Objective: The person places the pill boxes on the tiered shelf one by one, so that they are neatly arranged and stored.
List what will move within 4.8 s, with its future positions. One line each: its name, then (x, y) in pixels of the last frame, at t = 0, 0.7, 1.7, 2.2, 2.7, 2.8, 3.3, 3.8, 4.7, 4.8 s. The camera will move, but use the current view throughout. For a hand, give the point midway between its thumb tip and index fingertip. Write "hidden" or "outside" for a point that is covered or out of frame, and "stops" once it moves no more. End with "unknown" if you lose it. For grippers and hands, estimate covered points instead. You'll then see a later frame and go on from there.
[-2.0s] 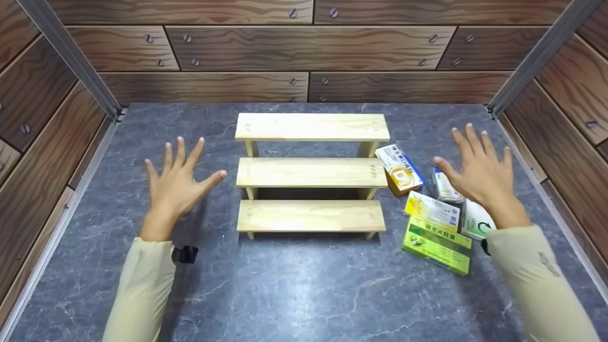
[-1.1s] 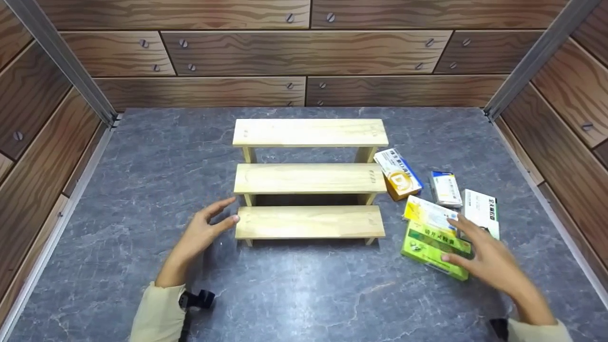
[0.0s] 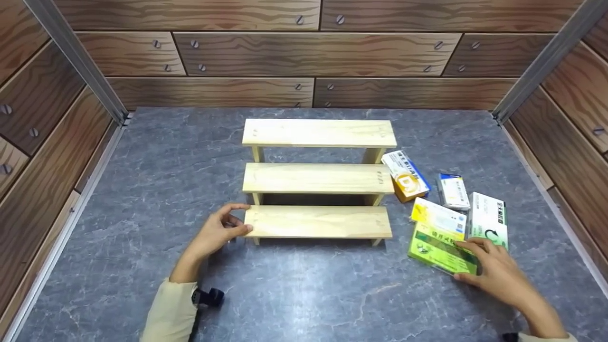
lime green pill box: (444, 250) (446, 251) (433, 180) (375, 153) (351, 138) (350, 137) (356, 131) stops
right hand: (457, 262) (459, 264) (449, 195) (396, 163) (368, 148) (366, 146) (371, 141) (405, 132) (434, 170) (431, 176)

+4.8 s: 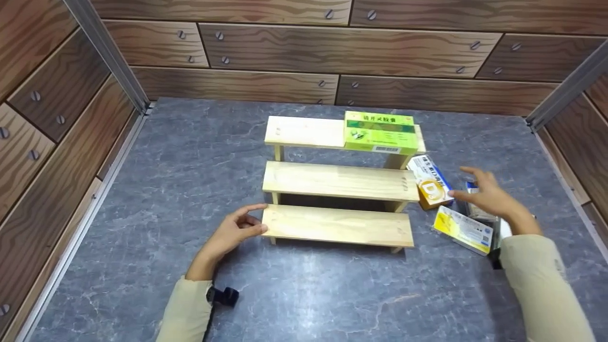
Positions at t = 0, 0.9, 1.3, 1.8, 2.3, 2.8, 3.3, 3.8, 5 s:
white and orange vitamin D box: (430, 181) (433, 183) (430, 180) (429, 177) (428, 176) (434, 174) (490, 136) (477, 113) (307, 116)
right hand: (458, 185) (445, 195) (431, 192) (432, 190) (429, 189) (446, 184) (508, 154) (498, 135) (336, 128)

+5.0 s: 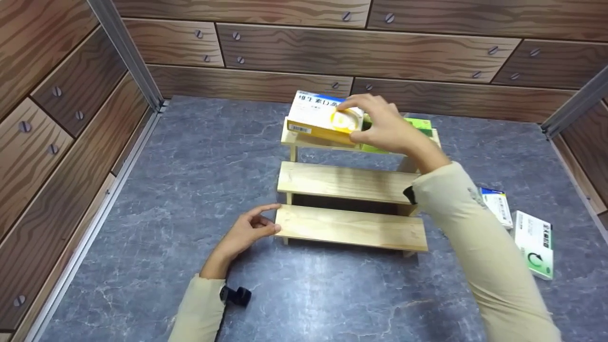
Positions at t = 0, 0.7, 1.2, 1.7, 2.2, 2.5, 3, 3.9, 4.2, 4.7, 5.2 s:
right hand: (353, 130) (348, 137) (405, 126) (492, 141) (498, 205) (495, 229) (481, 242) (477, 241) (472, 242) (477, 244) (478, 250)

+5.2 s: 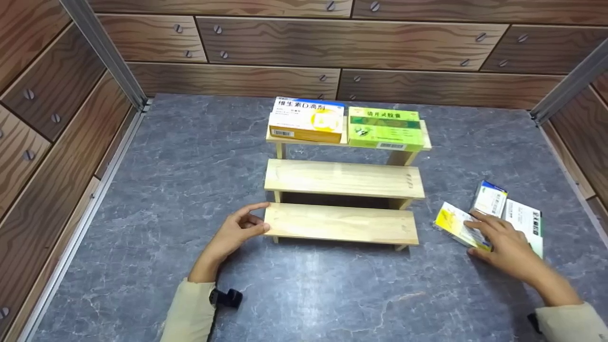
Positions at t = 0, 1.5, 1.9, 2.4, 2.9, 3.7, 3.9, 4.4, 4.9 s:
white and yellow pill box: (464, 228) (450, 191) (411, 188) (380, 177) stops
right hand: (469, 240) (458, 205) (422, 200) (392, 189) (389, 188) (489, 189) (506, 197) (511, 222) (512, 230)

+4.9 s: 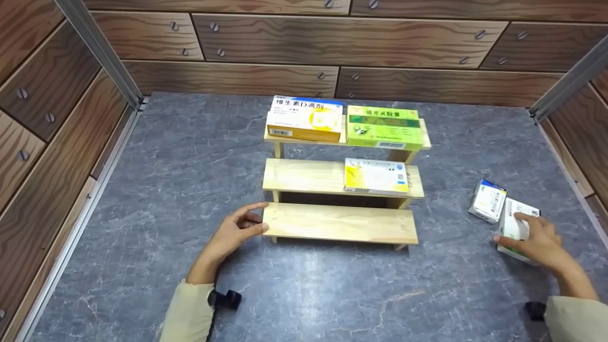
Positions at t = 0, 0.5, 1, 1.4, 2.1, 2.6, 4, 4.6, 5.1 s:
white pill box with green arrow: (520, 229) (524, 230) (547, 183) (499, 128) (319, 136) (292, 166) (300, 175) stops
right hand: (510, 228) (521, 229) (546, 194) (506, 149) (338, 158) (307, 183) (370, 179) (476, 175) (493, 183)

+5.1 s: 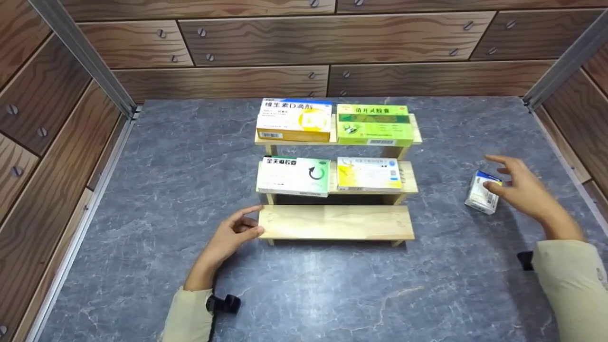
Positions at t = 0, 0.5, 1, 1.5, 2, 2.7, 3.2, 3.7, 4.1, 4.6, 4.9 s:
small white and blue pill box: (484, 192) (483, 192) (482, 193) (479, 190) (482, 188) (489, 171) (439, 180) (390, 203) (372, 219) (362, 225) (366, 224)
right hand: (487, 174) (480, 186) (475, 196) (475, 197) (483, 193) (496, 183) (450, 195) (404, 217) (387, 233) (374, 236) (379, 236)

